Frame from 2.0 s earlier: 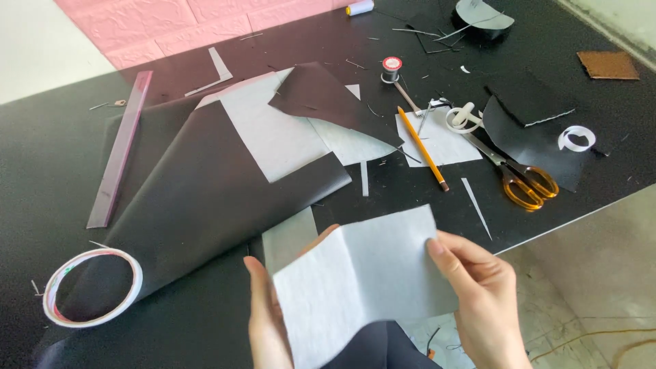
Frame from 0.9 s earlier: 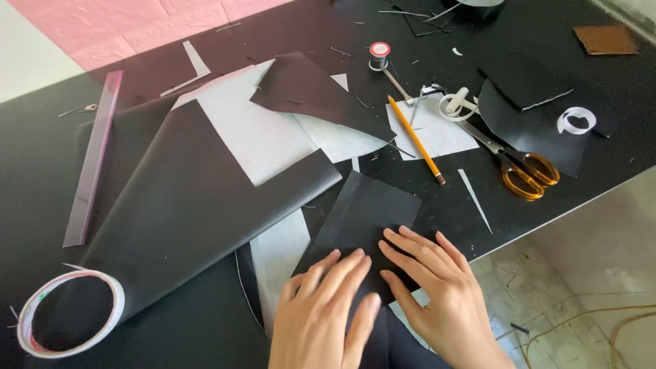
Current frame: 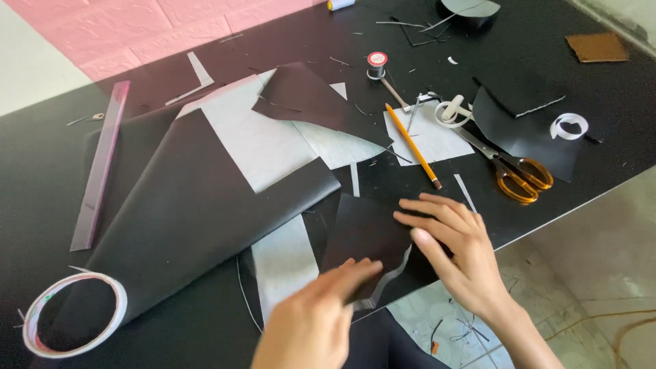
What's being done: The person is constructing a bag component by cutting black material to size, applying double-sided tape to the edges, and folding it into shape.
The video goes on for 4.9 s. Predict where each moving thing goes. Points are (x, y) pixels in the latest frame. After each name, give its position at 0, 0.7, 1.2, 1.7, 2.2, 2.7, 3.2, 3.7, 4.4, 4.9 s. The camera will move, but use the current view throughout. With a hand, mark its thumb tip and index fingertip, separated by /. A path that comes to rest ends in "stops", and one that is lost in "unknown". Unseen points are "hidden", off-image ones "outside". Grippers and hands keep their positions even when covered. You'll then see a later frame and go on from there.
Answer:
black leather rectangle with centre crease: (364, 246) (376, 244) (354, 251) (363, 250) (369, 249) (365, 246) (366, 243) (367, 231) (370, 223) (374, 222)
left hand: (343, 309)/(379, 261) (321, 303)/(354, 289) (267, 354)/(288, 339) (300, 328)/(302, 300) (321, 302)/(312, 251) (321, 300)/(313, 256) (318, 303)/(302, 267) (428, 263)/(427, 234) (434, 258)/(439, 232) (443, 249)/(440, 230)
right hand: (417, 231)/(394, 218) (478, 220)/(427, 209) (377, 291)/(363, 257) (367, 307)/(359, 261) (391, 315)/(383, 276) (435, 280)/(423, 248) (446, 247)/(444, 241) (446, 248)/(442, 241) (458, 254)/(456, 244) (461, 257)/(451, 250)

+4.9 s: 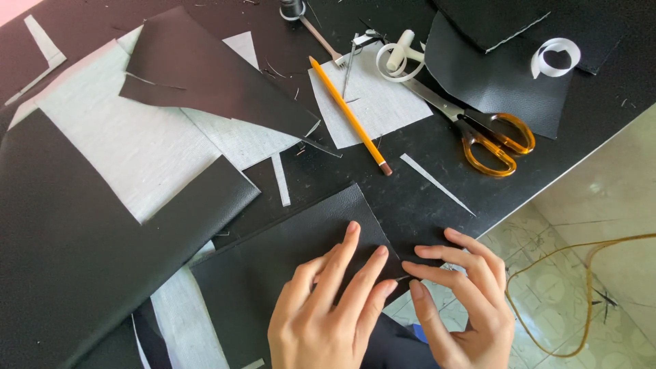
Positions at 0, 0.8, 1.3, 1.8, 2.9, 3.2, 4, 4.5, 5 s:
black leather rectangle with centre crease: (287, 264) (283, 271) (271, 275) (259, 279) (283, 261) (266, 268) outside (257, 271) (284, 247)
black leather rectangle with tape strips and white back: hidden hidden (321, 252) (338, 243) (319, 253) stops
left hand: (390, 278)/(384, 250) (371, 272)/(369, 272) unknown
right hand: (416, 278)/(404, 268) (405, 272)/(402, 283) (420, 270)/(422, 287) (405, 292)/(414, 315) (352, 224)/(345, 232) (342, 236)/(355, 255) (315, 269)/(300, 274) (352, 229)/(339, 230) (385, 222)/(382, 191)

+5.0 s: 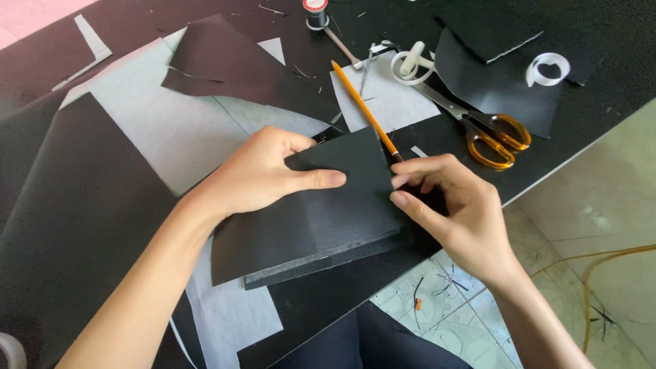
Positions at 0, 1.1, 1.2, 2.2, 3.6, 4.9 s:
black leather rectangle with centre crease: (308, 213) (322, 217) (324, 217) (392, 189) (365, 208) (332, 218)
large folded black leather sheet with white backing: (97, 205) (97, 205) (97, 205) (97, 205) (38, 203) (33, 208)
left hand: (346, 180)/(337, 184) (239, 204)/(250, 194) (240, 205)/(251, 194) (185, 195)/(201, 181) (195, 210)/(201, 205) (227, 264)/(209, 215)
right hand: (396, 195)/(394, 168) (412, 215)/(418, 217) (414, 213)/(420, 215) (462, 194)/(455, 190) (431, 203)/(428, 202) (426, 201)/(437, 223)

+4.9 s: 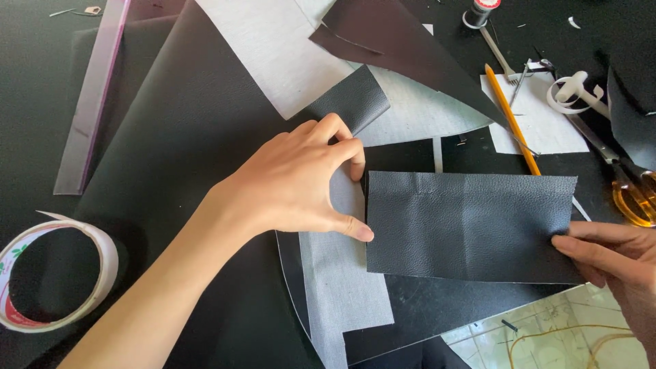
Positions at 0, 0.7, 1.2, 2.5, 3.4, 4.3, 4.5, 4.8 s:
black leather rectangle with centre crease: (469, 228) (467, 229) (466, 229) (459, 227) (457, 226) (460, 225) (453, 225) (460, 225)
left hand: (367, 244)/(351, 187) (366, 244)/(349, 184) (365, 245)/(348, 184) (364, 240)/(353, 196) (361, 240)/(374, 194) (366, 234)/(379, 195) stops
right hand: (558, 238)/(565, 264) (557, 239)/(571, 264) (557, 239)/(549, 246) (542, 237)/(541, 233) (540, 238)/(544, 225) (546, 265)/(550, 254) (484, 278)/(488, 253) (472, 268)/(475, 224)

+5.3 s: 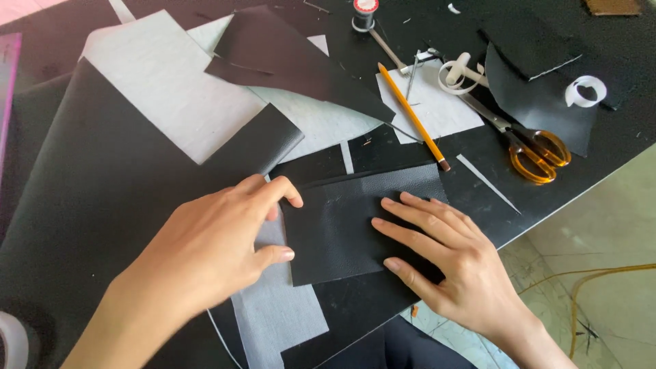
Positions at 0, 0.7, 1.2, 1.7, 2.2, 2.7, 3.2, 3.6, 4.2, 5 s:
black leather rectangle with centre crease: (364, 225) (383, 224) (378, 216) hidden hidden hidden hidden hidden hidden hidden
black leather rectangle with tape strips and white back: hidden hidden hidden (386, 263) (392, 247) (391, 239) (388, 237) stops
left hand: (281, 259)/(290, 218) (371, 281)/(385, 208) (350, 254)/(357, 239) (350, 253)/(358, 224) (324, 239)/(327, 212) (315, 223)/(320, 215) (315, 220)/(318, 204) (313, 218)/(320, 202) (296, 194)/(314, 200) (299, 198)/(313, 193)
right hand: (388, 264)/(375, 226) (474, 234)/(449, 217) (439, 264)/(438, 230) (454, 224)/(452, 220) (450, 191)/(450, 200) (453, 189)/(457, 196) (452, 186)/(461, 203) (452, 185)/(454, 197) (458, 189)/(448, 175) (479, 198)/(463, 170)

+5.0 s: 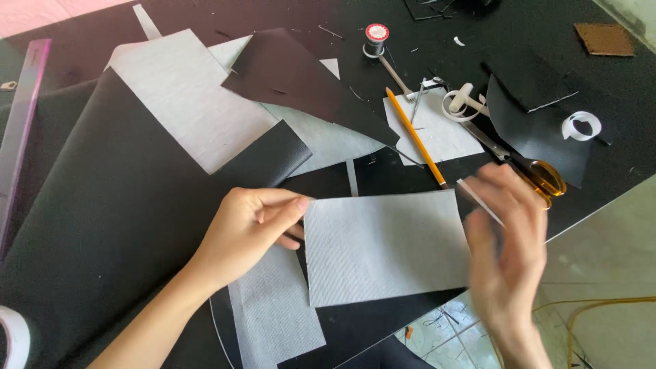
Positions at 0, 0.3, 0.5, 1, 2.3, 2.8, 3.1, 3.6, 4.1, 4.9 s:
black leather rectangle with tape strips and white back: (386, 247) (388, 252) (385, 250) (386, 248) (392, 223) (390, 218) (396, 220) (379, 238) (370, 219) (375, 226)
left hand: (306, 206)/(319, 202) (307, 217)/(314, 228) (306, 218)/(313, 228) (310, 212)/(319, 214) (288, 185)/(299, 160) unknown
right hand: (477, 216)/(463, 189) (391, 288)/(381, 236) (445, 266)/(453, 216) (365, 298)/(371, 244) (446, 198)/(449, 202) (444, 191)/(439, 178) (450, 194)/(445, 181) (444, 198)/(432, 173) (427, 184)/(416, 180) (438, 183)/(431, 186)

